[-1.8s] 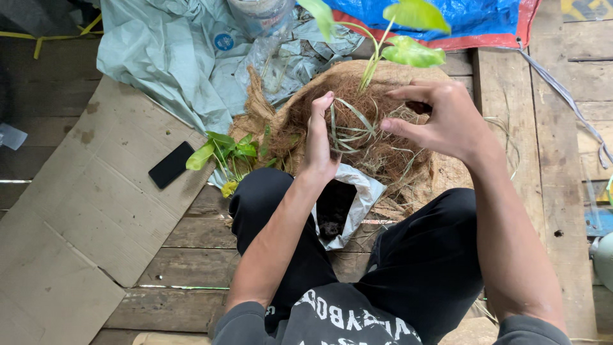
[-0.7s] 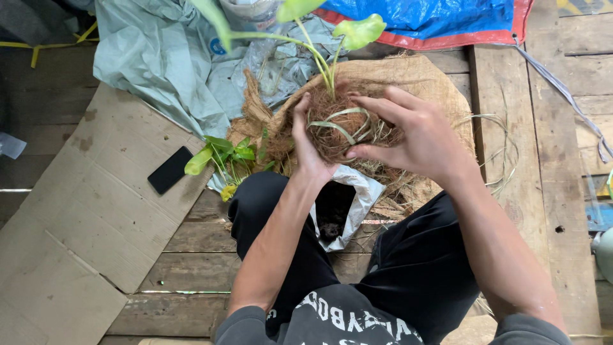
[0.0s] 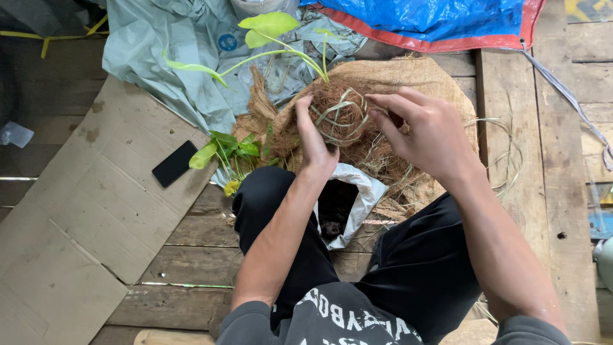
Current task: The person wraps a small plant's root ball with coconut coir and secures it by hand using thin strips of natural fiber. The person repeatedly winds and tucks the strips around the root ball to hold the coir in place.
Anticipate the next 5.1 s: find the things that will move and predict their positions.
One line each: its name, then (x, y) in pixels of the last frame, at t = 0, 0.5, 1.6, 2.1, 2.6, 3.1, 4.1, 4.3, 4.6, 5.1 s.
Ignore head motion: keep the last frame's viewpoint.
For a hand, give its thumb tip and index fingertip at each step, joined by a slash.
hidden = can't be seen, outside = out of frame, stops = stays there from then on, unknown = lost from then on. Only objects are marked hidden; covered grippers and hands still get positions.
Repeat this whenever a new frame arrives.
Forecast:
small plant with coir-wrapped root ball: (338, 112) (321, 108) (348, 97) (329, 92) (361, 81) (387, 79) (345, 95) (350, 98) (358, 101) (376, 110)
pale green fiber strip: (362, 105) (348, 107) (368, 108) (356, 96) (383, 84) (407, 93) (382, 111) stops
left hand: (305, 97)/(327, 91) (284, 102)/(307, 92) (353, 100)/(353, 86) (324, 95)/(323, 83) (341, 103)/(349, 81) (372, 104)/(351, 78) (363, 107)/(335, 72) (374, 113)/(340, 68) (381, 117)/(340, 72) (400, 140)/(354, 79)
right hand: (373, 115)/(369, 99) (360, 128)/(353, 112) (360, 140)/(374, 72) (362, 133)/(366, 89) (363, 118)/(382, 69) (421, 81)/(428, 101) (397, 103)/(386, 113) (394, 102)/(388, 105) (393, 101)/(399, 85) (366, 119)/(396, 95)

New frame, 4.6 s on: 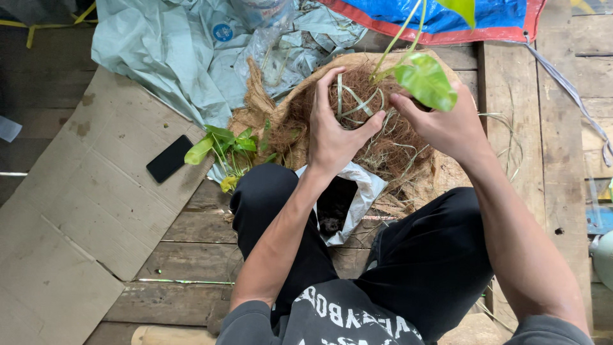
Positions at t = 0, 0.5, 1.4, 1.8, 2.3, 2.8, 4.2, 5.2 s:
small plant with coir-wrapped root ball: (360, 98) (378, 107) (352, 124) (357, 123) (351, 115) (339, 102) (352, 93) (353, 85)
pale green fiber strip: (383, 103) (383, 105) (375, 137) (373, 135) (373, 115) (362, 108) (381, 86) (368, 114)
left hand: (382, 114)/(342, 67) (402, 138)/(356, 75) (335, 100)/(358, 101) (341, 103)/(363, 103) (334, 91)/(348, 84) (329, 90)/(326, 73) (381, 113)/(335, 75) (363, 104)/(337, 66)
right hand: (396, 97)/(401, 81) (367, 116)/(397, 92) (387, 116)/(386, 106) (390, 108)/(392, 96) (386, 107)/(393, 98) (371, 116)/(372, 104) (387, 111)/(383, 88) (373, 120)/(363, 139)

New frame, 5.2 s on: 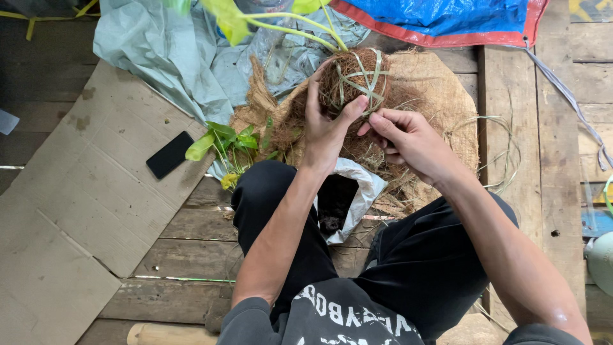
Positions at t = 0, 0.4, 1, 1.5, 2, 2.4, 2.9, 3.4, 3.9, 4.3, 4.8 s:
small plant with coir-wrapped root ball: (353, 82) (346, 79) (340, 78) (251, 68) (291, 75) (331, 82) (331, 87) (319, 80) (335, 84) (356, 96) (356, 104)
pale green fiber strip: (369, 112) (363, 111) (374, 105) (361, 107) (444, 132) (390, 152) (349, 111) (352, 138) (355, 99) (378, 92) (378, 87)
left hand: (363, 102)/(338, 63) (345, 93)/(326, 71) (360, 118)/(322, 60) (264, 93)/(251, 65) (303, 97)/(281, 67) (348, 112)/(325, 73) (365, 111)/(308, 63) (352, 97)/(287, 58) (364, 110)/(303, 60) (380, 116)/(332, 70) (382, 119)/(338, 80)
right hand: (374, 118)/(363, 137) (359, 118)/(362, 128) (353, 114)/(361, 77) (425, 71)/(430, 93) (452, 19)/(439, 32) (412, 138)/(401, 86) (337, 156)/(333, 147) (350, 124)/(343, 138) (361, 129)/(357, 114) (362, 116)/(384, 103) (379, 94)/(382, 92)

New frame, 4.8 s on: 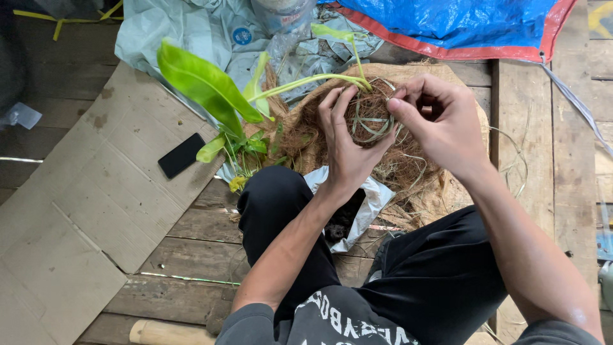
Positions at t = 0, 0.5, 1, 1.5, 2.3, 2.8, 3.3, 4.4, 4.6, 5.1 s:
small plant with coir-wrapped root ball: (369, 113) (382, 116) (368, 110) (366, 94) (351, 93) (387, 116) (400, 128) (363, 108) (359, 105) (384, 105)
pale green fiber strip: (391, 98) (408, 111) (391, 100) (381, 109) (369, 123) (411, 131) (421, 109) (390, 102) (384, 99) (398, 97)
left hand: (394, 129)/(352, 89) (399, 137)/(359, 95) (393, 124)/(343, 86) (382, 144)/(335, 75) (369, 112)/(322, 76) (391, 140)/(372, 84) (407, 155)/(387, 99) (372, 116)/(342, 93) (370, 114)/(335, 92) (398, 140)/(355, 92)
right hand: (392, 105)/(395, 103) (420, 74)/(424, 78) (400, 98)/(404, 98) (382, 122)/(385, 127) (364, 137)/(374, 152) (388, 149)/(376, 124) (425, 89)/(431, 87) (398, 108)/(407, 112) (391, 113)/(398, 111) (383, 119)/(402, 117)

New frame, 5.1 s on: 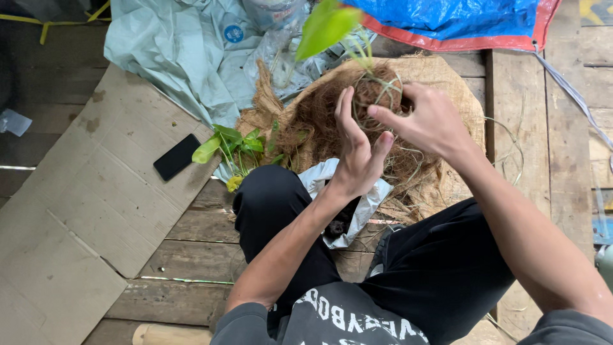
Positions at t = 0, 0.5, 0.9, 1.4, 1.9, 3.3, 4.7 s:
small plant with coir-wrapped root ball: (376, 99) (371, 107) (350, 109) (352, 110) (364, 111) (367, 112) (335, 117)
pale green fiber strip: (391, 91) (390, 95) (383, 105) (378, 102) (372, 103) (395, 107) (395, 84)
left hand: (390, 133)/(346, 87) (341, 97)/(389, 103) (336, 105)/(352, 107) (367, 118)/(342, 92) (373, 119)/(337, 93) (372, 113)/(352, 86) (307, 115)/(341, 101)
right hand: (376, 113)/(396, 111) (391, 95)/(394, 124) (397, 99)/(400, 100) (393, 100)/(393, 96) (369, 113)/(391, 88) (393, 121)/(402, 90) (421, 85)/(418, 82)

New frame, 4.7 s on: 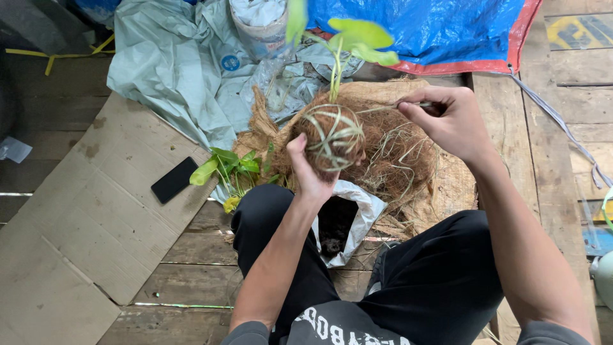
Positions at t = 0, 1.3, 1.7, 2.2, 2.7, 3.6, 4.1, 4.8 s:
small plant with coir-wrapped root ball: (328, 138) (355, 136) (351, 128) (366, 120) (377, 113) (359, 147) (358, 155) (341, 136)
pale green fiber strip: (381, 108) (378, 119) (370, 115) (379, 111) (394, 106) (380, 113) (382, 134) (365, 125)
left hand: (301, 136)/(333, 123) (351, 139)/(340, 112) (361, 136)/(334, 109) (367, 155)/(340, 97) (326, 125)/(327, 96) (340, 122)/(354, 119) (339, 136)/(361, 107) (321, 119)/(337, 116)
right hand: (404, 109)/(402, 106) (389, 112)/(397, 110) (381, 115)/(380, 109) (361, 137)/(380, 110) (376, 136)/(381, 91) (401, 110)/(397, 108) (384, 120)/(390, 116) (376, 130)/(377, 126)

